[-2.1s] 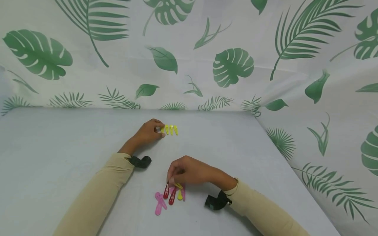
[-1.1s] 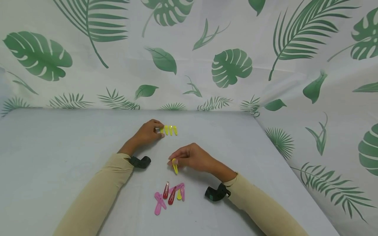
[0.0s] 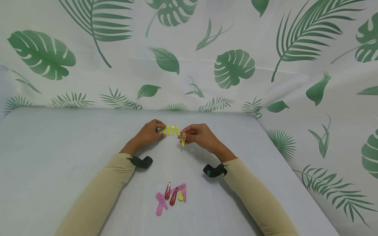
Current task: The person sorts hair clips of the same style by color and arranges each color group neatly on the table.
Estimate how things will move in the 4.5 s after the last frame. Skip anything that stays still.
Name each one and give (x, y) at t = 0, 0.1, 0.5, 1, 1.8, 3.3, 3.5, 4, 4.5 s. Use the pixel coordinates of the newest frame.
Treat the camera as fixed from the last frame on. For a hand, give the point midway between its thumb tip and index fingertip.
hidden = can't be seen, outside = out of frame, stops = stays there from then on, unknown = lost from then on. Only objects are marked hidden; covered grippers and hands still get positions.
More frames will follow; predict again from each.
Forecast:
yellow hair clip: (183, 140) (183, 138) (183, 135) (183, 131) stops
right hand: (187, 136) (187, 135) (187, 130) (188, 126) (187, 126) (191, 126) (192, 129) (191, 140) (187, 157)

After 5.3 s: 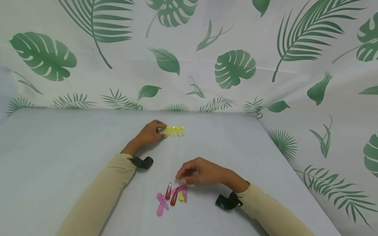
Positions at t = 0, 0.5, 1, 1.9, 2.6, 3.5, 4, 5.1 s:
yellow hair clip: (181, 196) (178, 195) (177, 197) hidden (185, 198) (185, 195) (187, 191) (186, 183)
pink hair clip: (185, 193) (183, 197) hidden hidden (187, 201) (185, 196) (187, 193) (186, 191)
right hand: (186, 181) (185, 191) (184, 197) (189, 199) (196, 198) (194, 193) (193, 192) (193, 187)

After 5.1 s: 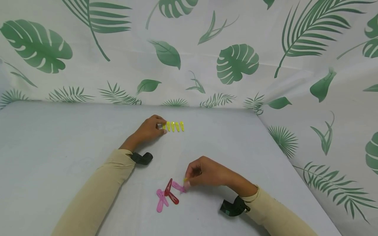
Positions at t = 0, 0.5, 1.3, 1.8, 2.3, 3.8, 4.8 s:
yellow hair clip: (185, 180) (188, 169) (193, 154) (193, 143) (191, 134) (187, 126) (187, 127)
right hand: (193, 183) (192, 172) (196, 153) (196, 139) (195, 131) (193, 123) (194, 131)

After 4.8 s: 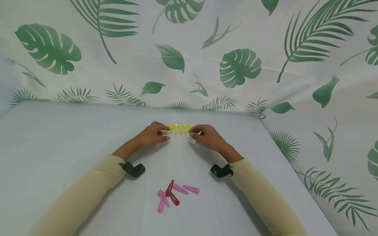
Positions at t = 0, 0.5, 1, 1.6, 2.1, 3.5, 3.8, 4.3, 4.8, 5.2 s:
pink hair clip: (180, 189) (180, 189) (180, 189) (180, 189) (180, 189) (179, 184) (181, 181) (184, 172) (183, 161) (180, 152)
pink hair clip: (163, 198) (163, 198) (163, 198) (163, 198) (163, 198) (163, 194) (165, 188) (165, 171) (167, 155) (167, 149)
pink hair clip: (161, 205) (161, 205) (161, 205) (161, 205) (161, 205) (159, 197) (155, 196) stops
left hand: (176, 134) (173, 140) (173, 136) (177, 145) (178, 177) (171, 197) (173, 192) (177, 163) (176, 151) (175, 144)
right hand: (196, 133) (191, 152) (195, 159) (190, 173) (184, 186) (187, 184) (189, 182) (189, 173) (187, 159) (185, 149)

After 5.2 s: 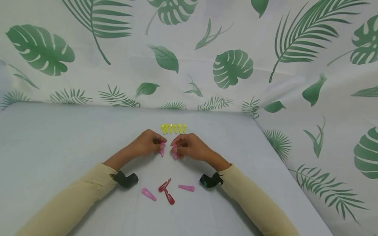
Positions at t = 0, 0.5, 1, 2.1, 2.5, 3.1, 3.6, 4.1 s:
pink hair clip: (175, 152) (171, 144) (170, 141) stops
pink hair clip: (162, 149) (163, 143) stops
right hand: (180, 149) (178, 141) (176, 139) (183, 142) (187, 155) (188, 173) (192, 185) (193, 183)

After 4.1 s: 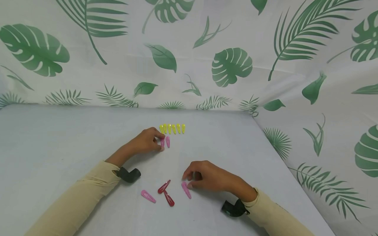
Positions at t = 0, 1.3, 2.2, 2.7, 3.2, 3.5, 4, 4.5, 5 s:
pink hair clip: (186, 190) (186, 173) (177, 150) (175, 142) stops
right hand: (192, 184) (189, 173) (182, 147) (180, 138) (179, 138) (178, 137) (179, 134) (176, 148) (165, 167)

